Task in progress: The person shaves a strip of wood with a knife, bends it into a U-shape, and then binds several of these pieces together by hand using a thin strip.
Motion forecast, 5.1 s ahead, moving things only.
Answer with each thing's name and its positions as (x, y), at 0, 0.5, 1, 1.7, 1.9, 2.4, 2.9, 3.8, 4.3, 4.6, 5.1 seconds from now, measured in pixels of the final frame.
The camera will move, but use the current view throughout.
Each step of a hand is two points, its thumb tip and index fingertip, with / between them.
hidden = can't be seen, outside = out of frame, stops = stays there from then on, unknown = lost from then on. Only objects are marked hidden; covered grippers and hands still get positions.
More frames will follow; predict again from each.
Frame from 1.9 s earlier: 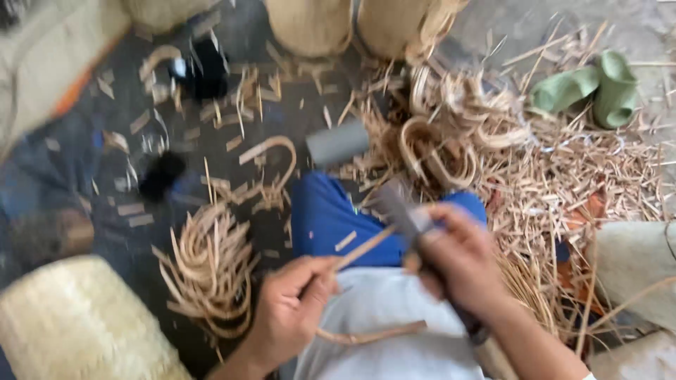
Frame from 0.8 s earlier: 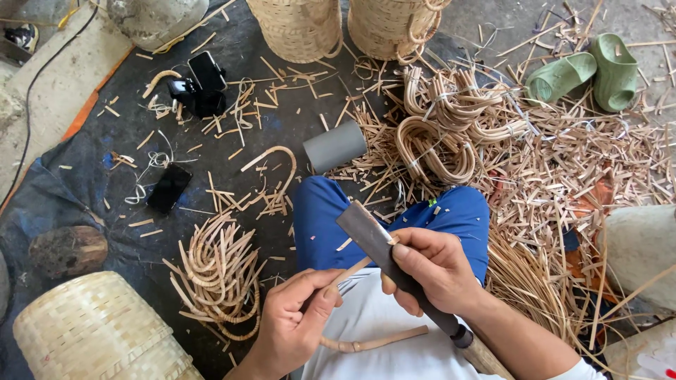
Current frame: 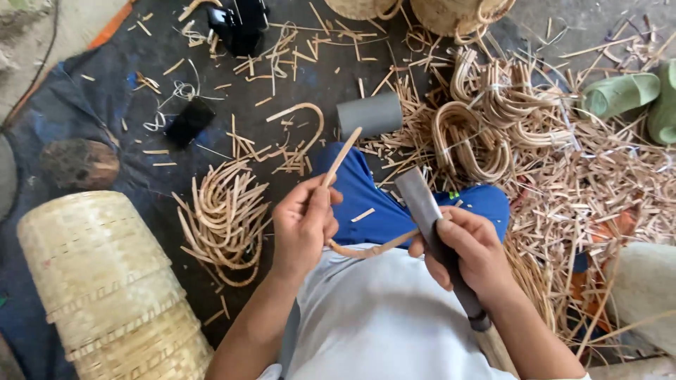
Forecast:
broad knife with wooden handle: (452, 264) (455, 261) (453, 270) (439, 284) (445, 282) (449, 278) (460, 273) (446, 278) (439, 274) (482, 256) (438, 274)
U-shaped wood strip: (331, 243) (346, 220) (336, 232) (349, 223) (341, 234) (319, 244) (308, 253) (313, 245) (306, 252) (295, 239) (301, 251)
left hand: (326, 191)/(331, 177) (388, 241)/(390, 220) (385, 255)/(387, 239) (391, 245)/(395, 232) (386, 256)/(392, 239) (371, 255)/(373, 239) (350, 266)/(353, 250) (363, 259)/(364, 241) (357, 268)/(358, 249) (345, 256)/(345, 241) (355, 268)/(354, 248)
right hand: (445, 221)/(424, 233) (451, 221)/(428, 211) (439, 235)/(422, 232) (423, 244)/(407, 231) (434, 241)/(417, 235) (444, 235)/(431, 222) (483, 219)/(473, 228) (441, 232)/(427, 221) (432, 233)/(421, 231) (480, 213)/(469, 206) (429, 230)/(414, 232)

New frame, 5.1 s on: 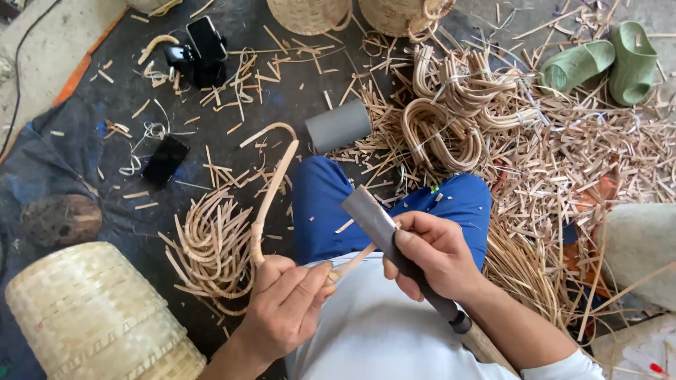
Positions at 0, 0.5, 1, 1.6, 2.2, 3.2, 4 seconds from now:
broad knife with wooden handle: (417, 274) (443, 232) (404, 220) (395, 220) (402, 264) (415, 264) (408, 274)
U-shaped wood strip: (275, 274) (168, 249) hidden hidden hidden hidden hidden
U-shaped wood strip: (287, 126) (287, 126) (246, 117) (212, 128) (303, 275) (300, 297) (331, 294)
left hand: (332, 283)/(327, 263) (214, 235)/(211, 226) (284, 155)/(274, 148) (271, 164)/(272, 164) (337, 249)/(355, 228) (325, 259)/(341, 247) (337, 254)/(355, 245)
right hand: (402, 232)/(389, 236) (442, 198)/(429, 194) (405, 198)/(395, 198) (389, 188)/(376, 189) (394, 224)/(377, 225) (422, 222)/(407, 216) (398, 235)/(383, 226)

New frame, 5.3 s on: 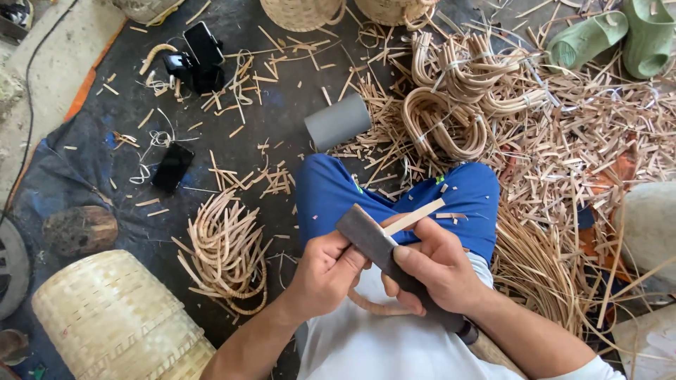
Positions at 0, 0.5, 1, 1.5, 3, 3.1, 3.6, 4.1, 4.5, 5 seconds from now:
broad knife with wooden handle: (412, 283) (510, 245) (427, 281) (416, 287) (430, 277) (432, 273) (423, 279) (466, 257) (427, 272) (500, 244)
U-shaped wood strip: (352, 293) (325, 296) (342, 308) (341, 310) (333, 316) (333, 315) (329, 313) (322, 317) (326, 314) (309, 295)
left hand: (364, 247)/(377, 248) (334, 256)/(349, 243) (352, 263)/(369, 250) (348, 266)/(363, 254) (344, 272)/(359, 260) (340, 277)/(355, 263) (335, 273)/(349, 258) (327, 275)/(342, 261) (332, 275)/(346, 261) (301, 252)/(313, 237)
right hand: (400, 250)/(384, 229) (497, 204)/(485, 189) (413, 243)/(399, 239) (405, 250)/(393, 236) (419, 236)/(397, 235) (426, 232)/(409, 235) (411, 243)/(397, 231) (453, 217)/(433, 208) (413, 237)/(402, 230) (503, 202)/(487, 182)

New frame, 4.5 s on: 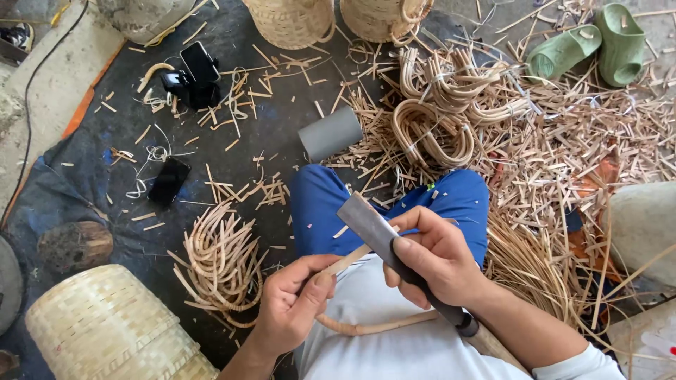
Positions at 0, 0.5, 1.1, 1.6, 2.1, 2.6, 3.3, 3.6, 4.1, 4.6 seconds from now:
broad knife with wooden handle: (416, 274) (485, 246) (438, 251) (410, 276) (439, 268) (495, 232) (418, 274) (562, 257) (427, 268) (615, 267)
U-shaped wood strip: (319, 318) (303, 299) (320, 230) (328, 226) (317, 255) (267, 200) (297, 245) (244, 243) (328, 231) (228, 283)
left hand: (325, 280)/(339, 266) (294, 257)/(306, 243) (338, 236)/(319, 200) (371, 240)/(374, 224) (366, 267)/(366, 247) (324, 218)/(321, 207) (353, 259)/(355, 241) (310, 254)/(308, 241) (377, 245)/(379, 231) (316, 270)/(310, 254)
right hand: (402, 240)/(392, 234) (486, 206)/(471, 187) (433, 208)/(415, 212) (404, 241)/(386, 223) (428, 231)/(414, 231) (503, 202)/(486, 200) (409, 235)/(390, 224) (522, 196)/(508, 177) (410, 235)/(389, 230) (486, 219)/(477, 204)

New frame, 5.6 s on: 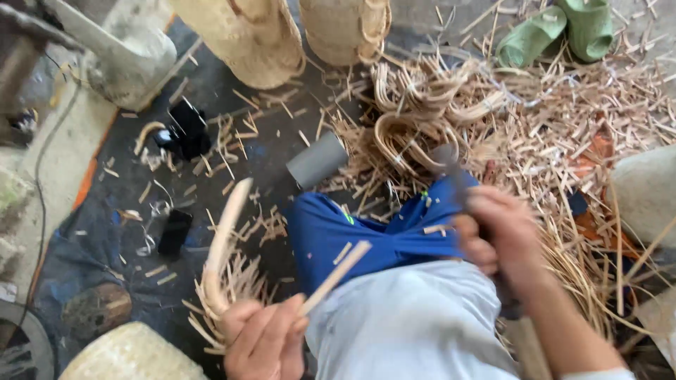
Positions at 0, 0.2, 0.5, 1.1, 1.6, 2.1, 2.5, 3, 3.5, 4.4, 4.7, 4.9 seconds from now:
broad knife with wooden handle: (486, 248) (435, 278) (403, 301) (427, 295) (412, 294) (522, 228) (405, 279) (544, 190) hidden hidden hidden hidden
U-shaped wood strip: (235, 320) (271, 293) (286, 293) (284, 308) (275, 302) (239, 315) (269, 302) (195, 346) (210, 340) hidden hidden hidden
U-shaped wood strip: (242, 372) (242, 372) (242, 372) (242, 372) (242, 372) (242, 372) (242, 372) (242, 372) (242, 372) (242, 372) (271, 295) (266, 313)
left hand: (314, 310)/(309, 295) (323, 292)/(319, 277) (340, 291)/(335, 273) (328, 314)/(324, 295) (331, 298)/(326, 281) (304, 304)/(297, 288) (322, 298)/(316, 281) (245, 306)/(236, 299) (235, 319)/(205, 338) (254, 316)/(264, 330) (281, 292)/(278, 299) (269, 311)/(266, 313)
right hand: (450, 222)/(430, 217) (415, 243)/(398, 228) (384, 266)/(366, 266) (424, 251)/(412, 257) (395, 254)/(380, 245) (500, 189)/(485, 181) (389, 243)/(379, 240) (497, 143)/(490, 133) (221, 206)/(220, 202) (206, 200)/(211, 195) (221, 205)/(226, 200) (253, 201)/(257, 197)

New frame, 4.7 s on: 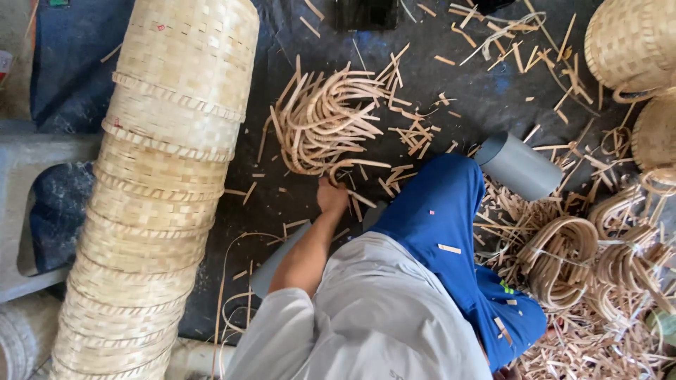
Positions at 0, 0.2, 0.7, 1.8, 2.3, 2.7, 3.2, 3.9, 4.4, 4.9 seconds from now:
U-shaped wood strip: (333, 171) (325, 186) (499, 230) (425, 219) (566, 287) (563, 259) (594, 305) (580, 291) (602, 190) (606, 174)
U-shaped wood strip: hidden hidden hidden (486, 203) (531, 249) (571, 263) (559, 267) (540, 258) (585, 194) (602, 181)
short grey plastic pipe: (520, 166) (520, 166) (520, 166) (520, 166) (520, 166) (520, 166) (520, 166) (520, 166) (520, 166) (513, 133)
left hand: (342, 183)/(330, 180) (329, 188)/(324, 185) (468, 260)/(471, 243) (420, 226)/(426, 211) (516, 271)/(526, 266) (510, 259)/(515, 246) (534, 303)/(542, 283) (531, 297)/(539, 278) (492, 196)/(487, 173) (491, 122)/(487, 127)
right hand: (480, 123)/(480, 121) (511, 176)/(509, 171) (487, 240)/(482, 225) (471, 251)/(477, 231) (514, 286)/(519, 266) (584, 309)/(601, 296) (541, 293)/(559, 276) (511, 293)/(531, 275) (567, 222)/(581, 209) (585, 206)/(598, 191)

